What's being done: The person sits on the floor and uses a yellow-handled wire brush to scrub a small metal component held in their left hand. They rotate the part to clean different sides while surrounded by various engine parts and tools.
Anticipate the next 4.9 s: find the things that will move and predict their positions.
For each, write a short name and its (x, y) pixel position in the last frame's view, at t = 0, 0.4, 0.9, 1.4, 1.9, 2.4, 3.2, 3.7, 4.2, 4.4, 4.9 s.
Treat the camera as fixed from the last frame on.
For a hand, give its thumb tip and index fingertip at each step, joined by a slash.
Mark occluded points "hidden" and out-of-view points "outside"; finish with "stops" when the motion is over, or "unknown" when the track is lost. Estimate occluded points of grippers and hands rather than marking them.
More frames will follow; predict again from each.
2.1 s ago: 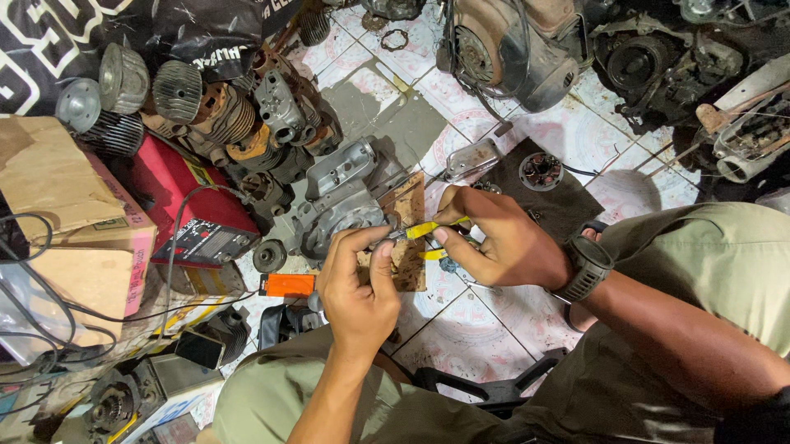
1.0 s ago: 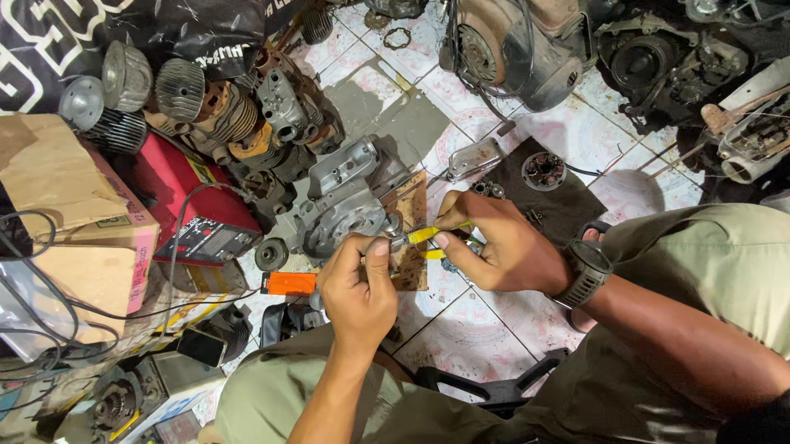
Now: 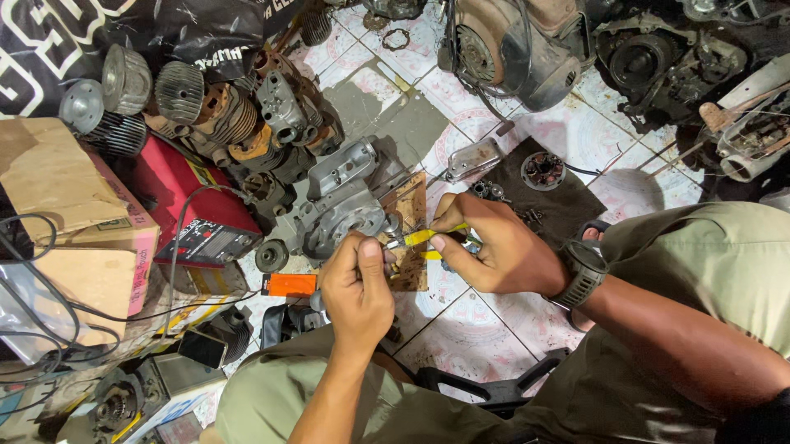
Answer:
left hand: (360, 239)/(388, 261) (366, 241)/(387, 259) (371, 242)/(379, 246) (377, 238)/(387, 247) (371, 238)/(389, 247) (370, 242)/(389, 252) (384, 240)/(388, 238) (370, 240)/(392, 252) (385, 245)/(388, 234) (385, 239)/(388, 229) (379, 239)/(386, 235)

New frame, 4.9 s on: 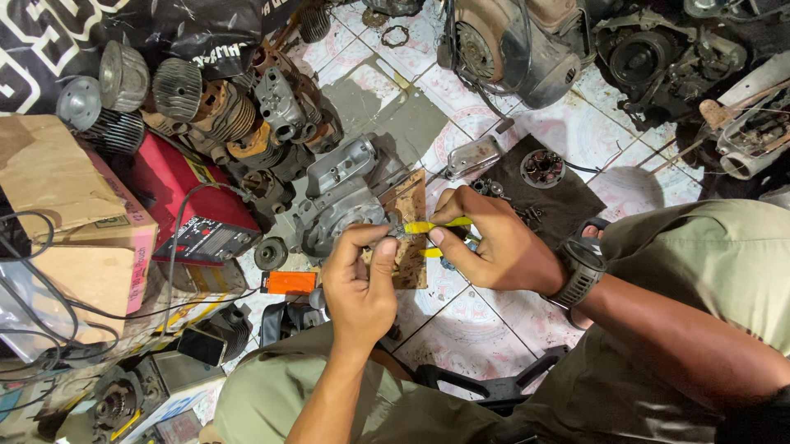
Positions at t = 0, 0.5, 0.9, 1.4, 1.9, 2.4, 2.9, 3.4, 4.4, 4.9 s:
yellow-handled wire brush: (423, 227) (423, 224) (421, 225) (422, 226) (443, 183) (429, 218) (428, 228) (429, 210) (429, 216) (425, 222)
left hand: (378, 238)/(386, 233) (384, 236)/(390, 222) (373, 238)/(387, 239) (380, 237)/(385, 230) (369, 236)/(380, 230) (383, 244)/(390, 237) (394, 245)/(394, 236) (391, 242)/(390, 229) (383, 237)/(383, 227) (388, 236)/(387, 227)
right hand: (439, 232)/(439, 223) (439, 229)/(440, 218) (439, 229)/(440, 218) (439, 231)/(440, 220) (460, 194)/(460, 182) (444, 223)/(452, 211) (443, 229)/(452, 218) (445, 211)/(455, 204) (446, 218)/(457, 216) (444, 223)/(457, 218)

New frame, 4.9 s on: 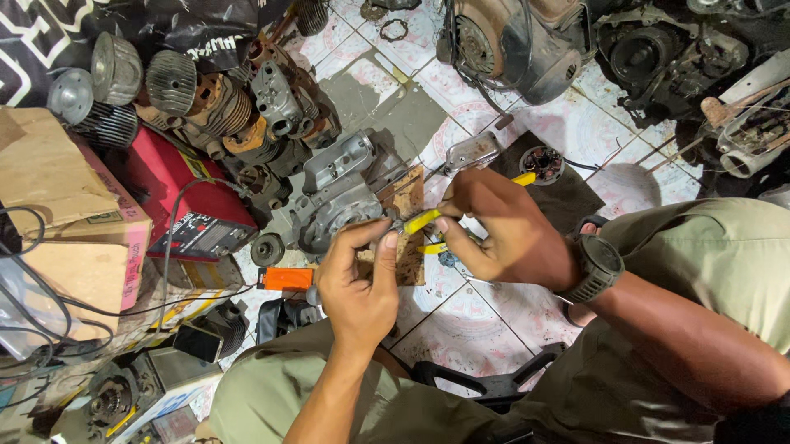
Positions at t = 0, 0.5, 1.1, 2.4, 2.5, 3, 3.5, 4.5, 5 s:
yellow-handled wire brush: (425, 220) (428, 207) (421, 217) (419, 223) (417, 224) (426, 202) (422, 212) stops
left hand: (386, 235)/(386, 225) (381, 232)/(377, 223) (388, 235)/(362, 221) (384, 237)/(355, 218) (386, 238)/(355, 218) (378, 235)/(348, 220) stops
right hand: (444, 221)/(457, 216) (445, 213)/(460, 209) (434, 221)/(445, 217) (437, 231)/(441, 226) (433, 231)/(437, 225) (440, 208)/(456, 207) (438, 221)/(451, 217) (434, 221)/(439, 216) (440, 216)/(448, 211)

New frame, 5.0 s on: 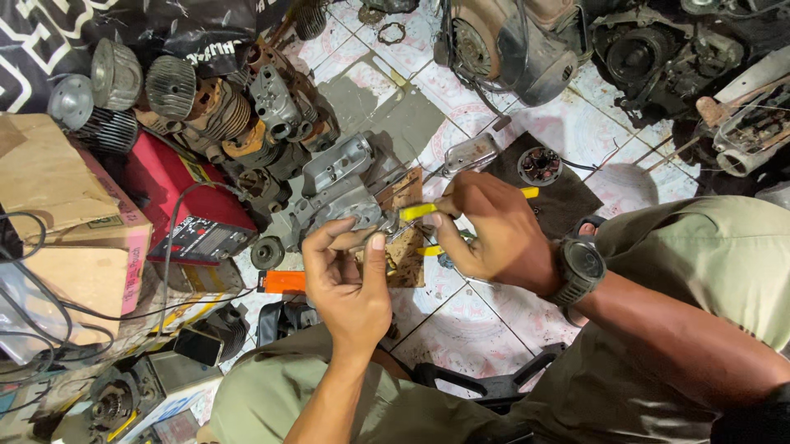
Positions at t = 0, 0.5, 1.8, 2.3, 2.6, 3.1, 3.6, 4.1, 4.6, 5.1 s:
yellow-handled wire brush: (421, 211) (412, 225) (394, 244) (377, 235) (389, 205) (390, 208) (389, 215) (402, 199) (422, 186) (414, 201)
small metal component: (378, 231) (377, 232) (367, 253) (378, 248) (373, 231) (381, 226) (380, 230) (384, 221) (396, 213) (395, 220)
left hand: (375, 240)/(348, 225) (378, 239)/(348, 225) (370, 262)/(363, 266) (386, 256)/(378, 256) (374, 239)/(373, 228) (388, 230)/(379, 210) (390, 236)/(380, 222) (387, 229)/(378, 217) (397, 222)/(389, 211) (396, 227)/(387, 213)
right hand: (437, 216)/(446, 211) (432, 234)/(434, 230) (410, 252)/(421, 258) (396, 236)/(405, 238) (407, 205)/(411, 202) (401, 208)/(404, 202) (402, 214)/(408, 209) (414, 195)/(422, 195) (437, 188)/(441, 178) (430, 201)/(435, 197)

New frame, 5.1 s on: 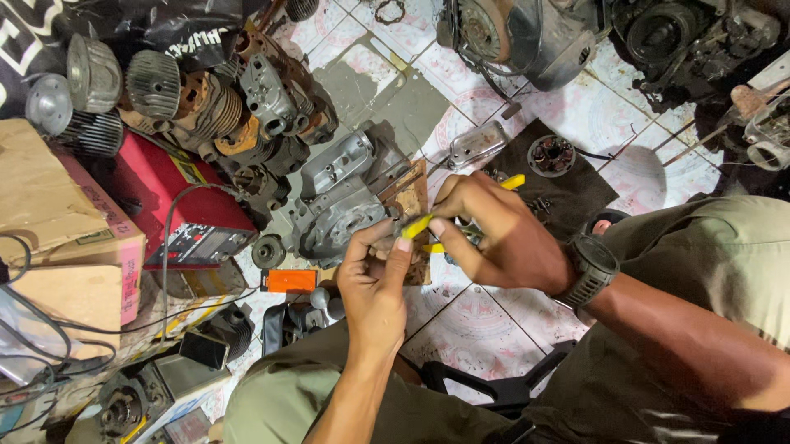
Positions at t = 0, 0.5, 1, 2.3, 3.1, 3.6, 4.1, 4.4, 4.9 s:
yellow-handled wire brush: (421, 224) (426, 224) (425, 226) (426, 231) (415, 251) (417, 240) (420, 249) (429, 220) (426, 227)
small metal component: (400, 234) (402, 234) (402, 235) (403, 240) (394, 257) (390, 251) (401, 256) (397, 243) (400, 240)
left hand: (401, 243)/(390, 226) (403, 242)/(396, 225) (407, 242)/(397, 223) (406, 249)/(403, 231) (402, 268)/(397, 244) (395, 268)/(388, 242) (408, 269)/(397, 237) (401, 260)/(396, 236) (402, 255)/(396, 234)
right hand: (439, 224)/(445, 219) (442, 223)/(447, 221) (441, 223)/(450, 219) (441, 227)/(448, 224) (430, 249)/(436, 242) (434, 236)/(445, 236) (436, 246)/(448, 249) (447, 221)/(451, 218) (443, 226)/(448, 221)

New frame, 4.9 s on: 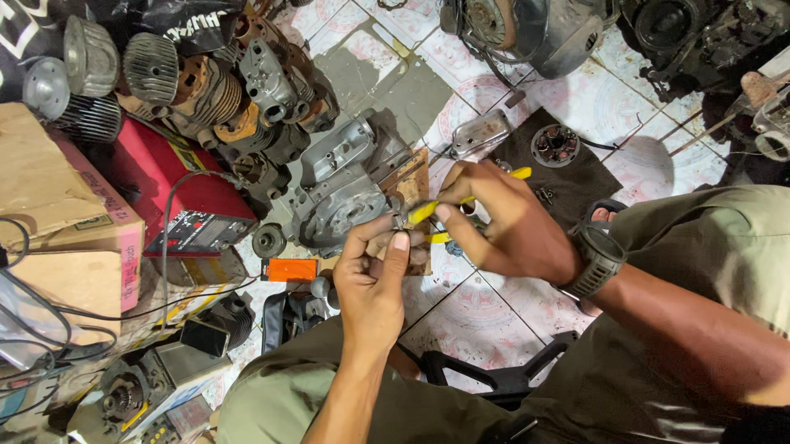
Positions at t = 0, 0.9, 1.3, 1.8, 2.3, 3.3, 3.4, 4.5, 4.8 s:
yellow-handled wire brush: (426, 212) (427, 219) (427, 217) (425, 219) (429, 209) (434, 211) (430, 222) (442, 204) (438, 211)
left hand: (401, 241)/(396, 221) (407, 238)/(405, 218) (406, 239)/(408, 215) (401, 241)/(401, 217) (396, 242)/(400, 216) (402, 242)/(400, 207) (404, 243)/(401, 206) (391, 230)/(382, 218) (393, 237)/(383, 226)
right hand: (443, 211)/(449, 206) (443, 219)/(449, 211) (443, 214)/(450, 211) (441, 214)/(446, 212) (450, 208)/(457, 206) (450, 211)/(457, 208) (445, 220)/(452, 216) (464, 206)/(464, 198) (458, 210)/(460, 206)

